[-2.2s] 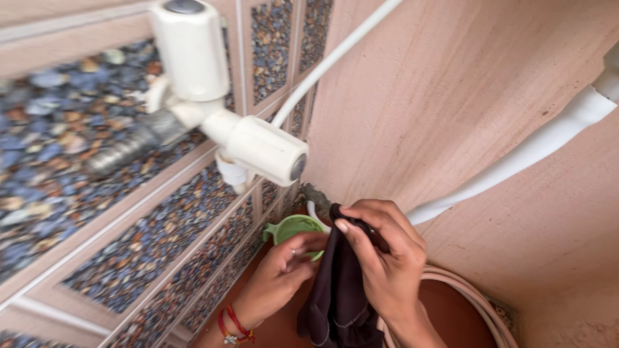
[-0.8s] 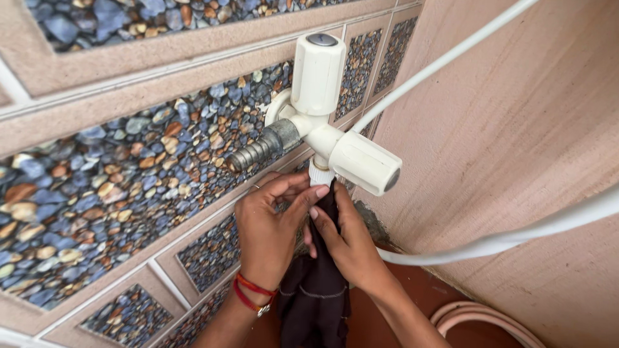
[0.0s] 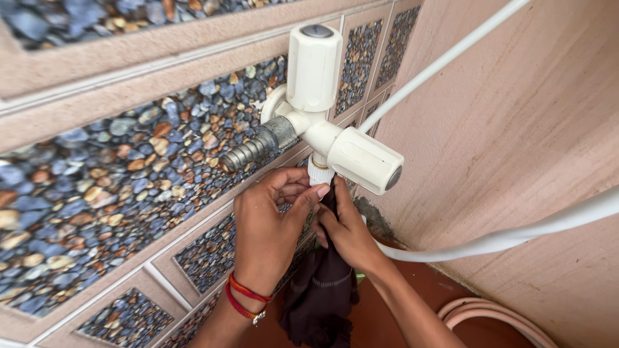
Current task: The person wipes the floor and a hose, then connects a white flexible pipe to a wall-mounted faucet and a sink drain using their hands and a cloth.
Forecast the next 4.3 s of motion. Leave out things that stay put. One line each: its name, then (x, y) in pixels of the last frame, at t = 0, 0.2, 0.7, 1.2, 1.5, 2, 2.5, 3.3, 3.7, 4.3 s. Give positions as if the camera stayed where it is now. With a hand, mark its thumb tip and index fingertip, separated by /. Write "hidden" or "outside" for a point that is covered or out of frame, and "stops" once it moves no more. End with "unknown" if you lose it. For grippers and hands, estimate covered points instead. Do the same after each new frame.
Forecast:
dark brown cloth: (319, 288) (319, 293) (409, 284) (368, 269) (344, 285) (381, 278) (357, 277) (374, 271) (337, 276) (411, 241)
left hand: (321, 190)/(315, 175) (320, 189)/(312, 177) (320, 177)/(318, 153) (305, 147)/(327, 160) (309, 152)/(332, 169) (307, 156)/(332, 171) (310, 153)/(333, 178) (304, 159)/(326, 184) (302, 197)/(307, 183) (332, 109)/(303, 18)
right hand: (318, 209)/(323, 170) (311, 216)/(309, 187) (417, 185)/(406, 141) (360, 226)/(355, 175) (368, 248)/(344, 160) (375, 239)/(364, 203) (368, 238)/(353, 190) (351, 218)/(347, 138) (350, 233)/(345, 194) (308, 75)/(306, 12)

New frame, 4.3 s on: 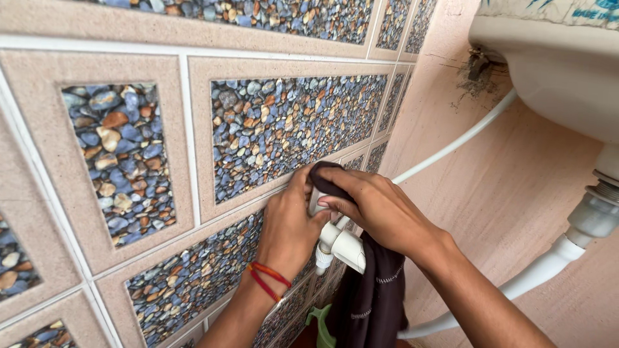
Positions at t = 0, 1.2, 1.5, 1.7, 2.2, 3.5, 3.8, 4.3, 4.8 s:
dark brown cloth: (370, 280) (350, 280) (346, 286) (355, 296) (352, 314) (352, 305) (349, 309) (320, 302) (307, 305)
left hand: (330, 213)/(316, 168) (318, 222)/(319, 190) (317, 222)/(316, 187) (315, 223)/(316, 188) (308, 237)/(298, 194) (346, 174)/(336, 158) (329, 157)/(330, 161) (327, 179)/(330, 156) (311, 192)/(328, 153)
right hand: (323, 203)/(320, 173) (356, 227)/(324, 214) (357, 213)/(319, 201) (348, 225)/(316, 213) (347, 232)/(314, 209) (355, 218)/(331, 205) (353, 194)/(350, 169) (325, 210)/(331, 189) (326, 209)/(348, 177)

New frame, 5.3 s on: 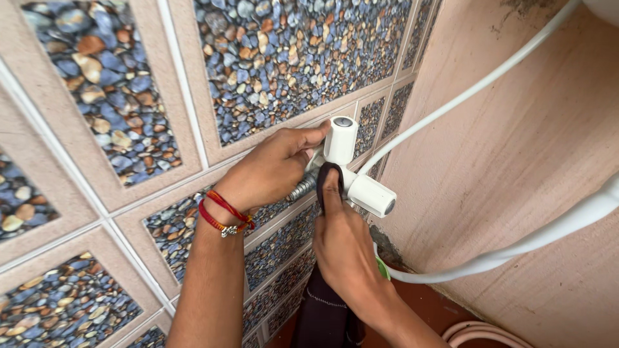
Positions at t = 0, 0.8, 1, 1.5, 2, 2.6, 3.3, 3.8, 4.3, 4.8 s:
dark brown cloth: (324, 295) (325, 301) (326, 303) (322, 306) (326, 305) (334, 303) (409, 308) (411, 282) (421, 270) (379, 270)
left hand: (309, 154)/(330, 126) (333, 147)/(330, 150) (336, 146)/(320, 159) (335, 147)/(326, 159) (334, 142)/(337, 144) (333, 170)/(330, 145) (337, 149)/(333, 109) (334, 154)/(330, 111) (335, 152)/(330, 109) (337, 153)/(334, 113)
right hand: (331, 221)/(337, 171) (340, 216)/(351, 175) (343, 216)/(354, 175) (331, 224)/(346, 180) (339, 218)/(348, 172) (340, 221)/(342, 178) (385, 233)/(374, 200) (394, 218)/(380, 190) (392, 223)/(375, 182) (389, 199)/(371, 191)

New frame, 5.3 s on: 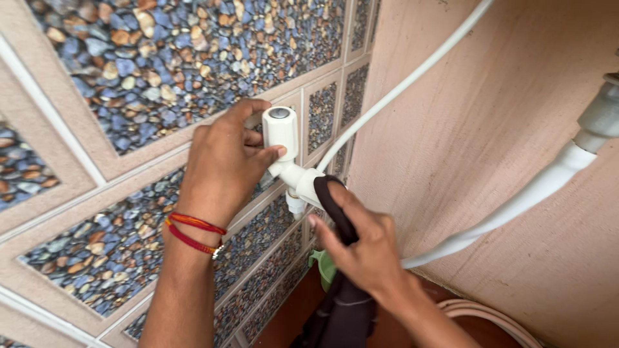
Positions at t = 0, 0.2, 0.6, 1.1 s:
dark brown cloth: (343, 290) (364, 284) (361, 281) (373, 267)
left hand: (281, 151)/(266, 109) (283, 151)/(268, 120) (281, 149)/(265, 124) (275, 153)/(266, 130)
right hand: (319, 214)/(324, 184) (318, 211)/(323, 169) (316, 210)/(324, 199) (354, 195)/(359, 189)

